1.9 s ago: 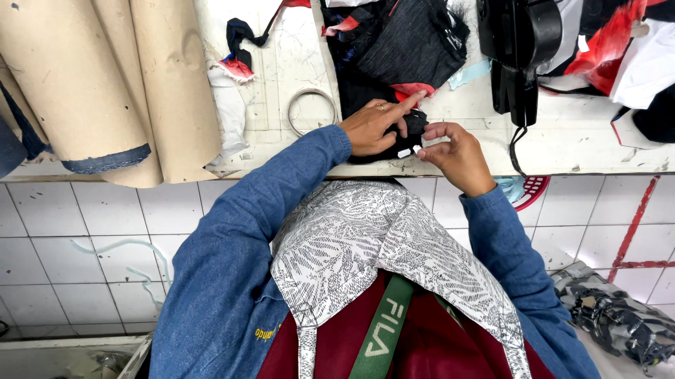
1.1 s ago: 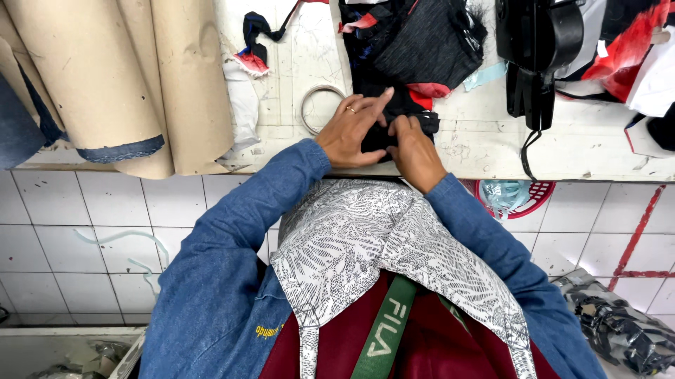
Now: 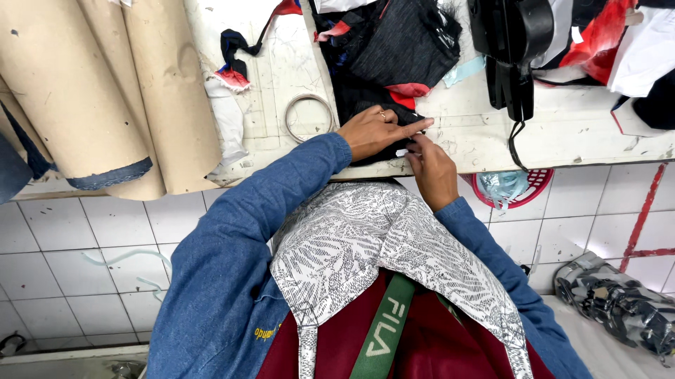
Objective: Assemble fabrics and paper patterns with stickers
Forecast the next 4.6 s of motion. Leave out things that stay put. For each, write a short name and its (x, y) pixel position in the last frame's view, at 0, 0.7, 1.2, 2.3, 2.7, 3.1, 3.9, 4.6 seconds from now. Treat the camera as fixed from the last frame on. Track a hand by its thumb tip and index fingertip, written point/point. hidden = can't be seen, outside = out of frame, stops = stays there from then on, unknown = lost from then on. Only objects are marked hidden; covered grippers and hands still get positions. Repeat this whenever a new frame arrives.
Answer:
small white sticker strip: (413, 143) (404, 150) (400, 143) hidden hidden (440, 157) (430, 170) (425, 151)
left hand: (399, 132)/(427, 120) (395, 131)/(424, 116) (392, 139)/(416, 108) (386, 139)/(409, 108) (387, 138)/(409, 108) (401, 155)/(413, 102) (391, 153)/(415, 108) (392, 155)/(411, 100)
right hand: (406, 153)/(414, 136) (406, 153)/(408, 138) (398, 154)/(399, 141) (398, 159)/(398, 153) (399, 155)/(402, 147) (438, 162)/(449, 142) (423, 174)/(423, 174) (428, 148)/(430, 137)

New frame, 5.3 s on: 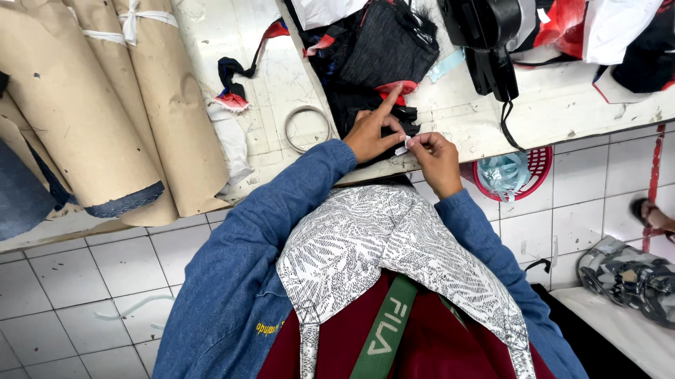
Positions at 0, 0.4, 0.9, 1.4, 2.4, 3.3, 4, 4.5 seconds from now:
small white sticker strip: (409, 142) (406, 149) (448, 141) (416, 150) (406, 140) hidden (423, 143) (415, 160)
left hand: (404, 138)/(401, 86) (367, 130)/(372, 81) (365, 136)/(393, 111) (395, 18)/outside (398, 131)/(422, 117) (389, 145)/(419, 117) (370, 167)/(379, 156) (375, 88)/(386, 55)
right hand: (410, 141)/(412, 141) (408, 154)/(407, 148) (450, 147)/(454, 141) (414, 152)/(417, 154) (404, 150)/(408, 140) (407, 150)/(414, 147) (424, 141)/(430, 142) (414, 161)/(415, 158)

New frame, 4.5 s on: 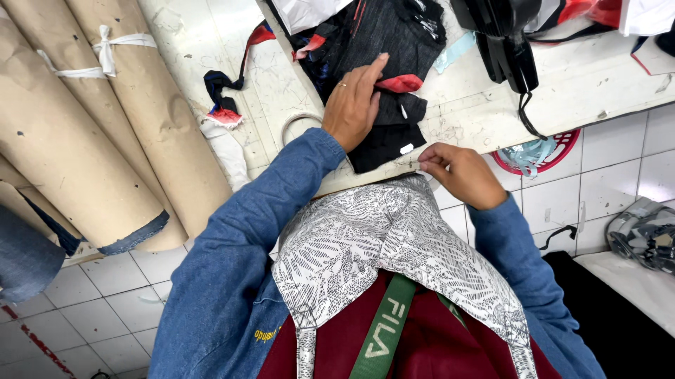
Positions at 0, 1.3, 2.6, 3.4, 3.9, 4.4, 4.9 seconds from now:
small white sticker strip: (422, 165) (401, 136) (424, 143) (418, 158) (416, 160) (415, 162) (418, 167)
left hand: (373, 92)/(382, 57) (361, 169)/(372, 165) (387, 142)/(414, 122) (378, 157)/(398, 150) (370, 154)/(373, 102) (376, 97)/(395, 77) (394, 136)/(420, 131)
right hand: (421, 166)/(422, 162) (409, 148)/(411, 132) (423, 152)/(428, 141) (420, 162)/(422, 155) (377, 168)/(379, 150) (415, 150)/(413, 144) (408, 151)/(412, 151)

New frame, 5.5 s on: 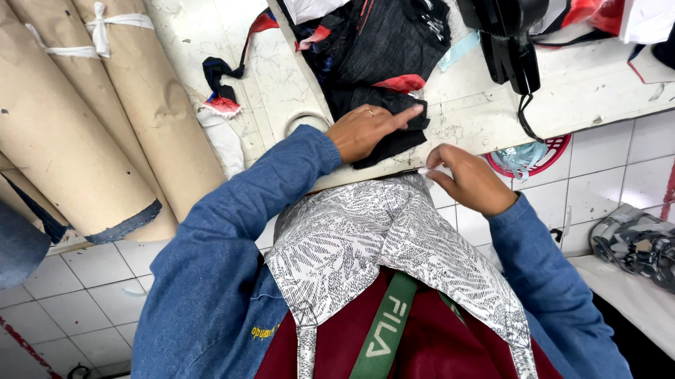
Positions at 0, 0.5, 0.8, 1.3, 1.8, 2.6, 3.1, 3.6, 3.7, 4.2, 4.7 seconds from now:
small white sticker strip: (424, 171) (404, 131) (411, 160) (420, 123) (465, 93) (408, 132) (400, 134) hidden hidden hidden (422, 120)
left hand: (391, 128)/(416, 110) (380, 152)/(387, 93) (377, 139)/(387, 94) (370, 143)/(387, 97) (381, 107)/(387, 61) (399, 131)/(417, 88) (407, 129)/(421, 84) (403, 121)/(420, 84) (398, 121)/(414, 85) (384, 120)/(400, 90) (387, 139)/(402, 91)
right hand: (429, 176)/(430, 164) (402, 146)/(411, 130) (424, 173)/(420, 161) (413, 137)/(427, 122) (474, 106)/(473, 100) (410, 148)/(414, 137) (407, 146)/(405, 137) (429, 189)/(426, 182) (423, 169)/(428, 162) (416, 142)/(428, 133) (417, 123)/(421, 112)

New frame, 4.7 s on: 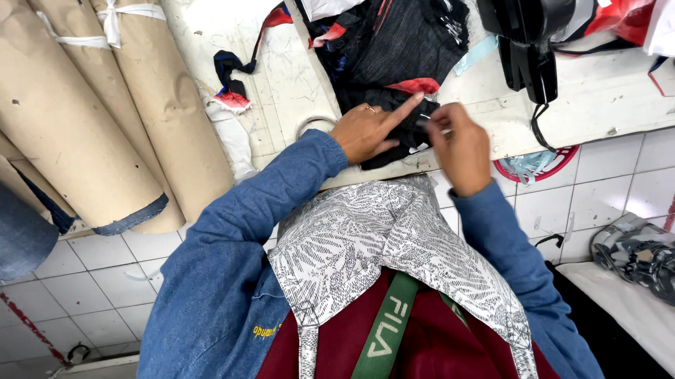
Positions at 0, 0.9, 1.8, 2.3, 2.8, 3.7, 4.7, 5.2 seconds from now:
small white sticker strip: (435, 126) hidden hidden (423, 138) hidden hidden hidden (446, 102)
left hand: (398, 144)/(417, 96) (411, 129)/(438, 119) (398, 154)/(410, 100) (413, 113)/(437, 101) (410, 122)/(440, 112) (398, 128)/(413, 95) (396, 139)/(428, 113) (400, 141)/(420, 95)
right hand: (429, 129)/(434, 119) (433, 193)/(434, 189) (393, 159)/(399, 155) (426, 150)/(427, 137) (423, 174)/(423, 169) (414, 155)/(418, 148) (444, 138)/(462, 137) (455, 112)/(456, 104)

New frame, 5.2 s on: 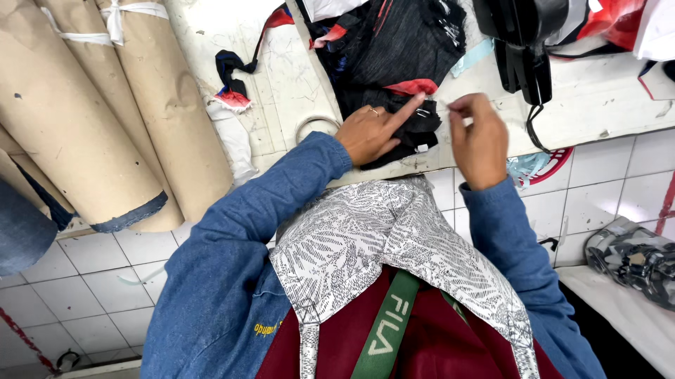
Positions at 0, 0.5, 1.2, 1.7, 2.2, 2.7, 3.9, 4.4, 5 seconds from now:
small white sticker strip: (444, 104) (431, 121) (416, 142) (412, 148) (441, 135) (435, 140) (417, 148) (429, 152) (408, 158)
left hand: (399, 142)/(419, 97) (414, 134)/(440, 133) (401, 132)/(432, 113) (390, 130)/(416, 105) (404, 116)/(426, 82) (414, 128)/(442, 118) (397, 128)/(428, 99) (411, 125)/(435, 88) (398, 127)/(424, 88)
right hand: (452, 114)/(454, 106) (422, 152)/(428, 152) (425, 150)/(426, 143) (414, 154)/(420, 151) (443, 143)/(446, 132) (435, 150)/(440, 141) (415, 157)/(421, 143) (431, 152)/(435, 148) (411, 163)/(412, 149)

